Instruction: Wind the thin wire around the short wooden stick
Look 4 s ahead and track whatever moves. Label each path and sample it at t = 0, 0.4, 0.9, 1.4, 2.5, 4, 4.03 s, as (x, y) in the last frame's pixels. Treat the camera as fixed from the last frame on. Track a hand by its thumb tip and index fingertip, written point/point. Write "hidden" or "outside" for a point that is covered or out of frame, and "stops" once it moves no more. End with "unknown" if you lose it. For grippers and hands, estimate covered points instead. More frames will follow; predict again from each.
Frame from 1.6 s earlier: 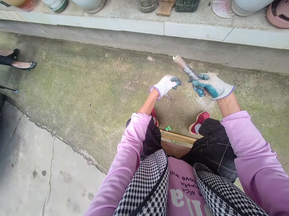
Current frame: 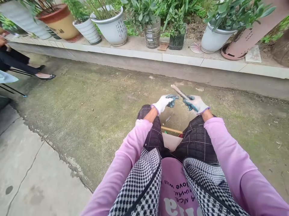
thick wooden stick wound with wire: (182, 95) (180, 103) (179, 111) (181, 103) (181, 105) (178, 110) (178, 110)
left hand: (176, 100)/(179, 99) (173, 104)/(173, 103) (174, 107)/(175, 107) (174, 101)/(176, 102) (174, 106)/(174, 106) (170, 107)/(172, 107) (170, 107)/(172, 107)
right hand: (179, 100)/(184, 99) (179, 110)/(180, 108) (183, 118)/(185, 115) (181, 107)/(183, 108) (185, 110)/(187, 111) (181, 116)/(183, 115) (181, 115)/(182, 115)

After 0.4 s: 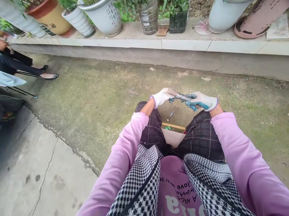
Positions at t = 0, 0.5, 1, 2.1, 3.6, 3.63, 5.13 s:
thick wooden stick wound with wire: (182, 97) (182, 105) (184, 96) (183, 99) (180, 104) (180, 104) hidden
left hand: (174, 99)/(174, 98) (176, 101)/(177, 101) (176, 95)/(178, 96) (175, 100)/(176, 100) (172, 101)/(173, 101) (172, 102)/(173, 101) (176, 109)/(174, 109)
right hand: (180, 105)/(183, 102) (186, 112)/(189, 110) (184, 101)/(186, 101) (188, 104)/(190, 104) (184, 110)/(186, 109) (184, 110)/(185, 109) unknown

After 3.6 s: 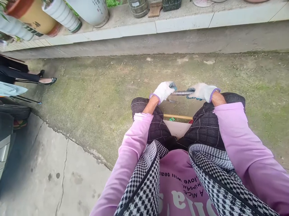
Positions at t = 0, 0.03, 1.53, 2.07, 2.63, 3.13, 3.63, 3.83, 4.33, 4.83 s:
thick wooden stick wound with wire: (182, 93) (182, 93) hidden (195, 69) (184, 96) (185, 77) (180, 97) (182, 96) (184, 69) (174, 64)
left hand: (172, 91)/(174, 91) (173, 91)/(174, 91) (178, 99)/(176, 99) (175, 93)/(178, 93) (173, 90)/(175, 90) (178, 94)/(179, 92) (174, 93)/(175, 92) (173, 93)/(175, 93) (178, 77)/(179, 76) (180, 60)/(175, 60)

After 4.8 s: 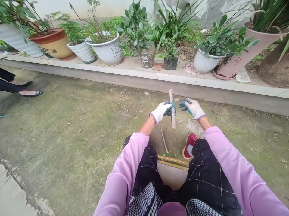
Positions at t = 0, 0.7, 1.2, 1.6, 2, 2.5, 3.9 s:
thick wooden stick wound with wire: (173, 109) (165, 105) (165, 105) (166, 98) (168, 100) (170, 98) (175, 125)
left hand: (177, 106)/(173, 105) (170, 104)/(168, 102) (171, 106)/(168, 104) (172, 97)/(168, 98) (165, 96)/(166, 96) (176, 100)/(172, 99) (169, 115)/(169, 115)
right hand: (175, 103)/(177, 105) (172, 112)/(175, 113) (181, 112)/(178, 111) (168, 116)/(168, 112) (171, 105)/(174, 107) (175, 108)/(175, 103) (180, 134)/(184, 131)

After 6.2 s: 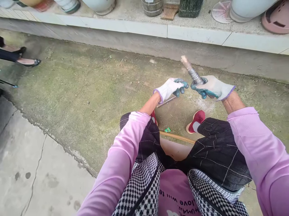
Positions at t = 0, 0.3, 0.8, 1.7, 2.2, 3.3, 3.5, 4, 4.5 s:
thick wooden stick wound with wire: (193, 74) (189, 92) (194, 78) (191, 92) (190, 79) (199, 66) (190, 86) (194, 82) (188, 93)
left hand: (187, 87)/(188, 87) (185, 86)/(179, 85) (185, 89)/(187, 90) (182, 95)/(181, 96) (190, 84)/(185, 86) (191, 81)/(190, 83) (184, 85)/(184, 85) (189, 92)/(189, 93) (182, 88)/(181, 87)
right hand: (185, 90)/(193, 87) (189, 108)/(190, 102) (192, 92)/(197, 90) (196, 97)/(198, 97) (187, 95)/(192, 91) (191, 78)/(195, 76) (192, 99)/(192, 94) (197, 91)/(201, 90) (192, 107)/(190, 101)

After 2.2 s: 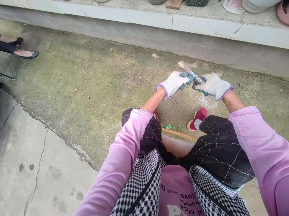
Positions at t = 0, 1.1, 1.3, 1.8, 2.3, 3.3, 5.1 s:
thick wooden stick wound with wire: (195, 75) (206, 61) (195, 81) (199, 78) (192, 89) (194, 80) (194, 89)
left hand: (194, 80)/(189, 82) (196, 77)/(195, 79) (188, 81)/(188, 81) (192, 88)/(192, 89) (185, 84)/(184, 83) unknown
right hand: (191, 91)/(196, 88) (196, 73)/(201, 71) (196, 96)/(197, 90) (201, 88)/(205, 86) (196, 104)/(193, 98) (195, 96)/(194, 89) (191, 93)/(193, 93)

